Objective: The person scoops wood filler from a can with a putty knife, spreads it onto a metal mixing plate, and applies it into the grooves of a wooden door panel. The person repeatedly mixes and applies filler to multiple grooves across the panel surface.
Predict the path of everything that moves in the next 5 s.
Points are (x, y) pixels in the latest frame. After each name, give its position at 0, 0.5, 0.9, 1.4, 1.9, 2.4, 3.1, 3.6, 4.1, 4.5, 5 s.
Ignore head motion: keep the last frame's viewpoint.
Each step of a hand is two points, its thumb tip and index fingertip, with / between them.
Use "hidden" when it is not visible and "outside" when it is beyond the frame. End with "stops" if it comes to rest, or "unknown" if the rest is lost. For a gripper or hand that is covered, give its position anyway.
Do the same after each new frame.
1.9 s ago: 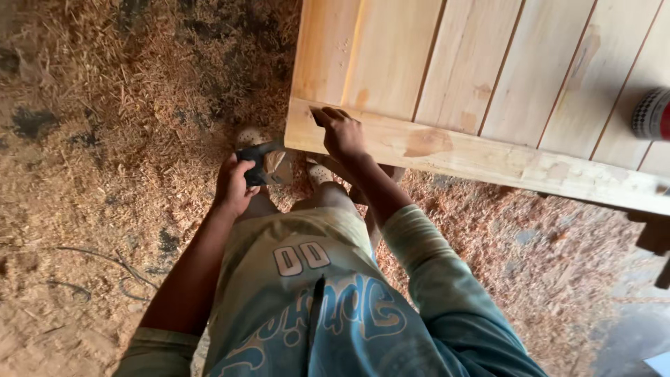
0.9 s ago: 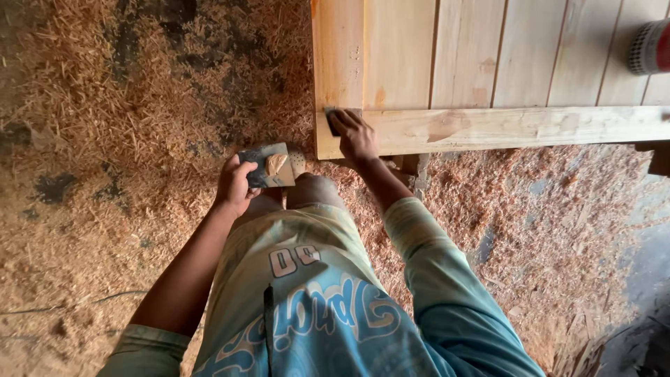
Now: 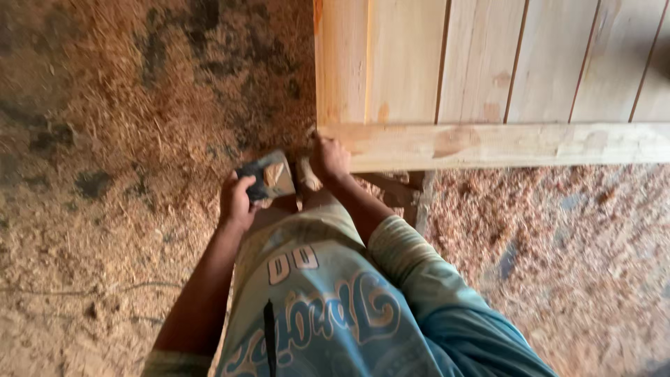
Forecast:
metal mixing plate with filler: (266, 176) (261, 179) (262, 176) (239, 133) (226, 125) (231, 121) (288, 135) (286, 116) outside outside outside
flat metal putty scraper: (315, 139) (341, 136) (340, 147) (323, 149) (331, 149) (389, 138) (398, 148) (370, 136) (304, 21) outside outside
left hand: (251, 177)/(251, 172) (245, 183)/(245, 181) (245, 173)/(244, 169) (221, 129)/(219, 127) (212, 116)/(211, 114) (216, 113)/(215, 110) (276, 128)/(275, 127) (274, 109)/(272, 106) outside outside outside
right hand: (317, 141)/(318, 135) (347, 139)/(336, 135) (349, 152)/(335, 142) (327, 148)/(321, 145) (335, 154)/(329, 138) (400, 142)/(388, 128) (387, 163)/(391, 140) (378, 146)/(369, 133) (302, 34)/(299, 28) outside outside

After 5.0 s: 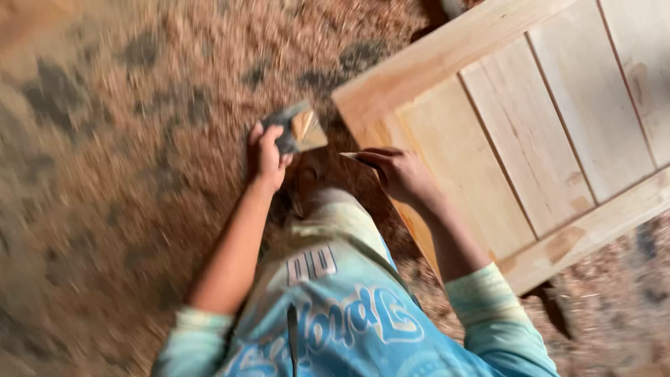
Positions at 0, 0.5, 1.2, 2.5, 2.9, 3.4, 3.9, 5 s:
metal mixing plate with filler: (294, 129) (341, 69) (337, 3) (381, 43) (383, 79) (375, 120) (371, 142) outside
flat metal putty scraper: (360, 158) (375, 129) (356, 103) (374, 97) (369, 144) (342, 161) (353, 159) (387, 48)
left hand: (280, 126)/(279, 122) (331, 57)/(330, 56) outside (386, 29)/(389, 32) (388, 66)/(390, 68) (386, 110)/(389, 108) (382, 129)/(384, 127) outside
right hand: (378, 167)/(355, 157) (376, 142)/(377, 123) (350, 115)/(361, 105) (377, 101)/(388, 102) (368, 142)/(369, 144) (335, 152)/(316, 144) (348, 156)/(362, 168) (386, 50)/(399, 53)

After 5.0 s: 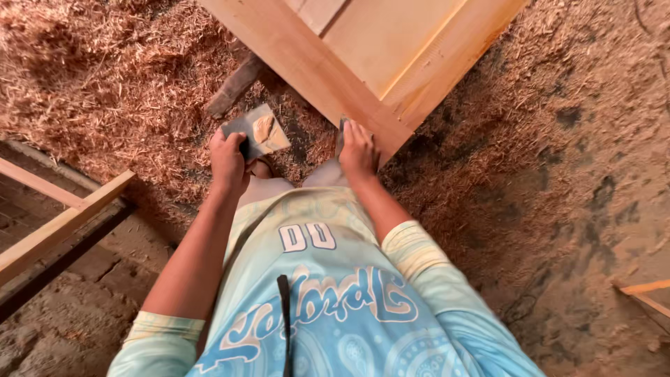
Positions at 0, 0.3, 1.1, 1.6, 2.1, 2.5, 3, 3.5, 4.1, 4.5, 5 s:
metal mixing plate with filler: (255, 133) (193, 138) (128, 88) outside outside outside outside outside outside outside outside
flat metal putty scraper: (344, 136) (369, 136) (256, 42) (274, 2) outside outside outside outside outside outside outside
left hand: (241, 132)/(240, 127) (179, 137)/(182, 132) (107, 91)/(109, 84) outside outside outside outside outside outside outside outside
right hand: (348, 138)/(343, 122) (365, 139)/(367, 128) (256, 52)/(260, 35) outside outside outside outside outside outside outside outside

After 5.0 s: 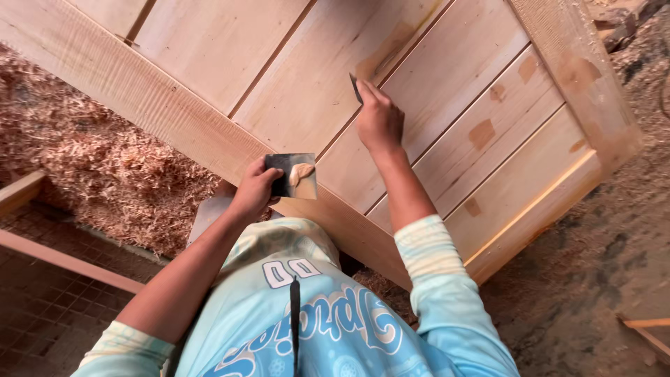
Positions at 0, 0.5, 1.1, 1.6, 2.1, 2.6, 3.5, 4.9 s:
metal mixing plate with filler: (291, 176) (235, 176) (194, 170) (173, 141) (139, 126) (152, 161) (32, 139) outside
flat metal putty scraper: (357, 90) (358, 84) (300, 90) (239, 96) (183, 136) (165, 210) (143, 77) outside
left hand: (279, 171)/(281, 168) (224, 172)/(229, 167) (178, 168)/(182, 164) (159, 141)/(163, 138) (126, 124)/(129, 114) (136, 162)/(136, 155) (13, 140)/(16, 132) outside
right hand: (370, 103)/(362, 83) (348, 99)/(352, 78) (348, 54)/(346, 39) (240, 105)/(240, 84) (188, 146)/(176, 123) (180, 205)/(158, 196) (148, 86)/(151, 75) outside

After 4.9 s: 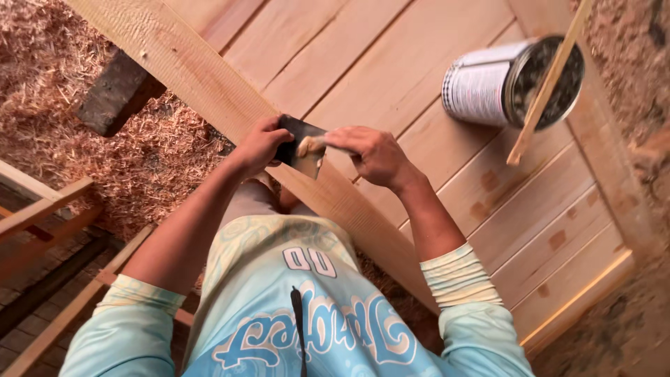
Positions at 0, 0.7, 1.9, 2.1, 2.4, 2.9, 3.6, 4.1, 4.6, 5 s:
metal mixing plate with filler: (299, 146) (197, 59) (252, 97) (242, 92) (208, 95) (206, 104) (218, 100) (235, 95) (199, 109) (213, 122)
flat metal putty scraper: (337, 147) (289, 75) (338, 26) (351, 9) (300, 18) (292, 53) (269, 76) (253, 99) (272, 88) (272, 85)
left hand: (291, 131)/(296, 127) (183, 54)/(185, 46) (238, 94)/(241, 89) (227, 82)/(231, 76) (193, 94)/(196, 87) (188, 103)/(192, 95) (204, 100)/(206, 94) (220, 92)/(222, 81) (190, 115)/(189, 106) (199, 120)/(200, 111)
right hand: (353, 145)/(327, 134) (303, 75)/(283, 74) (348, 34)/(327, 19) (363, 16)/outside (307, 35)/(302, 22) (298, 64)/(289, 49) (272, 85)/(272, 69) (274, 98)/(253, 93) (275, 97)/(260, 84) (279, 86)/(262, 75)

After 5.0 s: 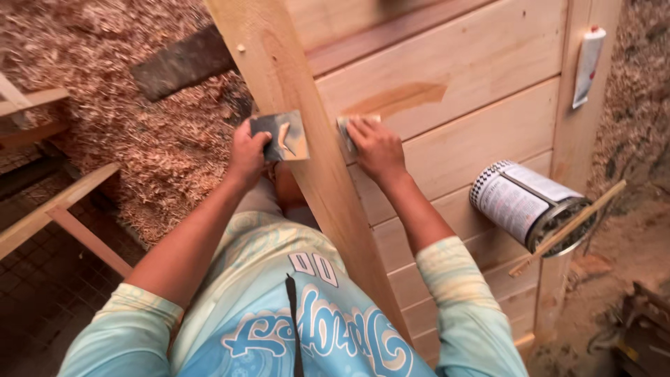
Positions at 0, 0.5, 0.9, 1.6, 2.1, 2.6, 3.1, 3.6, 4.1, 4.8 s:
metal mixing plate with filler: (280, 137) (223, 121) (95, 36) outside outside outside outside outside outside outside
flat metal putty scraper: (356, 133) (290, 67) (239, 38) outside outside outside outside outside outside outside
left hand: (267, 130)/(270, 121) (210, 118)/(214, 111) (70, 27)/(77, 17) outside outside outside outside outside outside outside
right hand: (362, 136)/(351, 120) (299, 80)/(290, 55) (235, 45)/(240, 29) outside outside outside outside outside outside outside

